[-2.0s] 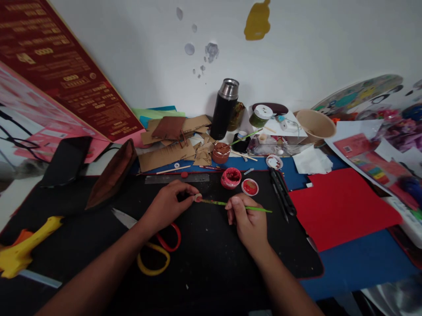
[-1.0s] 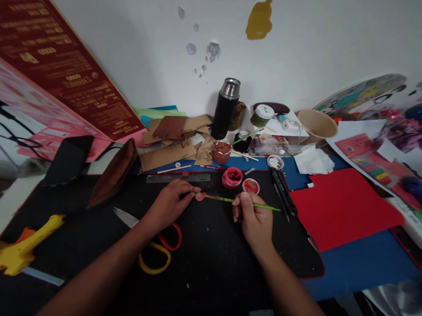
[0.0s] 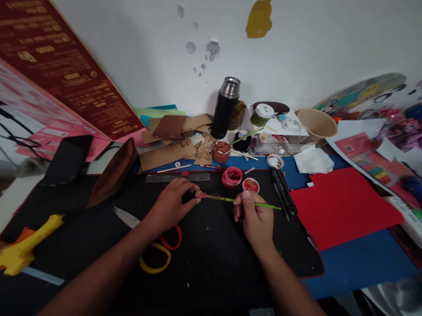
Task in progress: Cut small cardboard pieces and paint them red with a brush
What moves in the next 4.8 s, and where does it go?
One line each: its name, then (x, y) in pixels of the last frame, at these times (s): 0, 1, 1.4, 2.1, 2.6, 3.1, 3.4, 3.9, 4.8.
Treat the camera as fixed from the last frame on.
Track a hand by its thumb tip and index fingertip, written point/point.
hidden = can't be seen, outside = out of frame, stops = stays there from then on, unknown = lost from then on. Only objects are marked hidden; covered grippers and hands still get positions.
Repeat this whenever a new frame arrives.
right hand: (244, 190)/(234, 205) (239, 193)/(231, 209) (238, 193)/(231, 207) (236, 194)/(228, 208) (239, 193)/(231, 207) (238, 193)/(231, 208) (238, 193)/(230, 208) (236, 193)/(229, 209) (244, 190)/(234, 206)

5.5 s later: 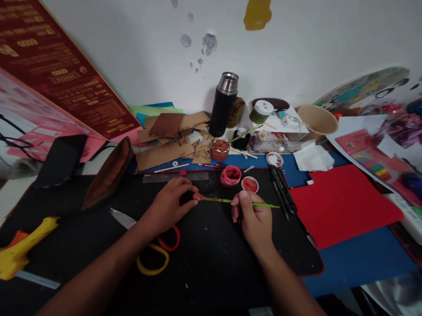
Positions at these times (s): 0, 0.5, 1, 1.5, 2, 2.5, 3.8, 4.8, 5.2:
green paintbrush: (239, 203) (240, 202) (234, 203) (235, 203) (233, 202) (227, 202) (233, 186) (234, 185) (236, 186)
small red-painted cardboard disc: (196, 197) (196, 195) (196, 195) (196, 194) (197, 195) (192, 195) (172, 174) (196, 202) (198, 202)
left hand: (195, 198)/(197, 196) (195, 196)/(198, 195) (194, 197)/(198, 194) (194, 197)/(198, 195) (194, 197)/(199, 193) (191, 197)/(195, 195) (176, 172)/(173, 170) (191, 204)/(195, 200) (191, 189)/(193, 182)
right hand: (241, 191)/(232, 206) (242, 190)/(233, 205) (232, 193)/(225, 207) (232, 192)/(225, 207) (232, 192)/(224, 206) (221, 192)/(217, 208) (234, 173)/(224, 191) stops

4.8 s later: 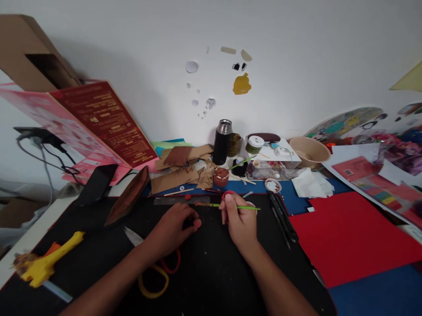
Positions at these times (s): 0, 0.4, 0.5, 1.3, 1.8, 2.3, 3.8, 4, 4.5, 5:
brown cardboard scrap: hidden hidden hidden hidden hidden hidden hidden (194, 231) (189, 227) (196, 222)
left hand: (193, 226)/(197, 222) (194, 211)/(196, 205) (192, 194)/(195, 193) (205, 171)/(206, 172) (204, 171)/(205, 168) (207, 173)/(202, 176) (204, 227)/(202, 226) (201, 230)/(201, 228) (188, 232)/(187, 219) (196, 226)/(193, 218)
right hand: (227, 194)/(220, 210) (228, 195)/(221, 211) (232, 194)/(223, 210) (228, 196)/(218, 211) (224, 197)/(215, 211) (223, 198)/(216, 213) (223, 198)/(216, 212) (227, 195)/(220, 210) (224, 196)/(217, 211) (220, 199)/(214, 214)

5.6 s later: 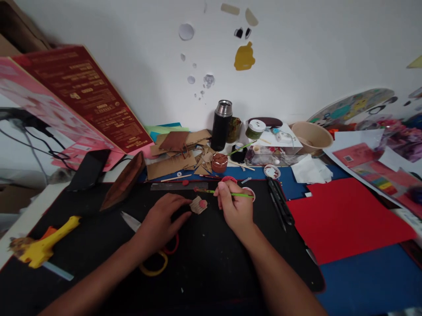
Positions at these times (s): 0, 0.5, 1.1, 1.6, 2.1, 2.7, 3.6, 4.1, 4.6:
green paintbrush: (224, 193) (222, 193) (231, 198) (233, 204) (227, 206) (224, 207) (225, 207) (225, 203) (221, 202)
left hand: (189, 211)/(192, 203) (180, 202)/(162, 225) (200, 208)/(199, 200) (203, 205)/(200, 205) (193, 208)/(194, 205) stops
right hand: (221, 182)/(215, 197) (220, 181)/(215, 196) (231, 187)/(224, 202) (233, 192)/(227, 208) (223, 195)/(220, 211) (220, 195)/(218, 212) (222, 195)/(219, 212) (223, 191)/(220, 208) (217, 192)/(216, 208)

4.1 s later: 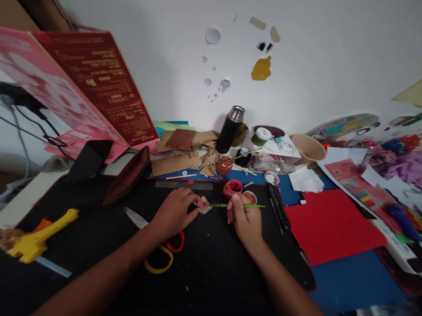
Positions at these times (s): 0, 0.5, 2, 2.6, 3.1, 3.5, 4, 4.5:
green paintbrush: (234, 205) (230, 204) (234, 214) (232, 214) (232, 213) (235, 212) (234, 212) (230, 212)
right hand: (234, 194)/(228, 210) (228, 194)/(224, 210) (231, 204)/(226, 220) (228, 205)/(225, 223) (228, 203)/(224, 220) (232, 202)/(227, 218) (232, 202)/(227, 218) (227, 202)/(222, 218)

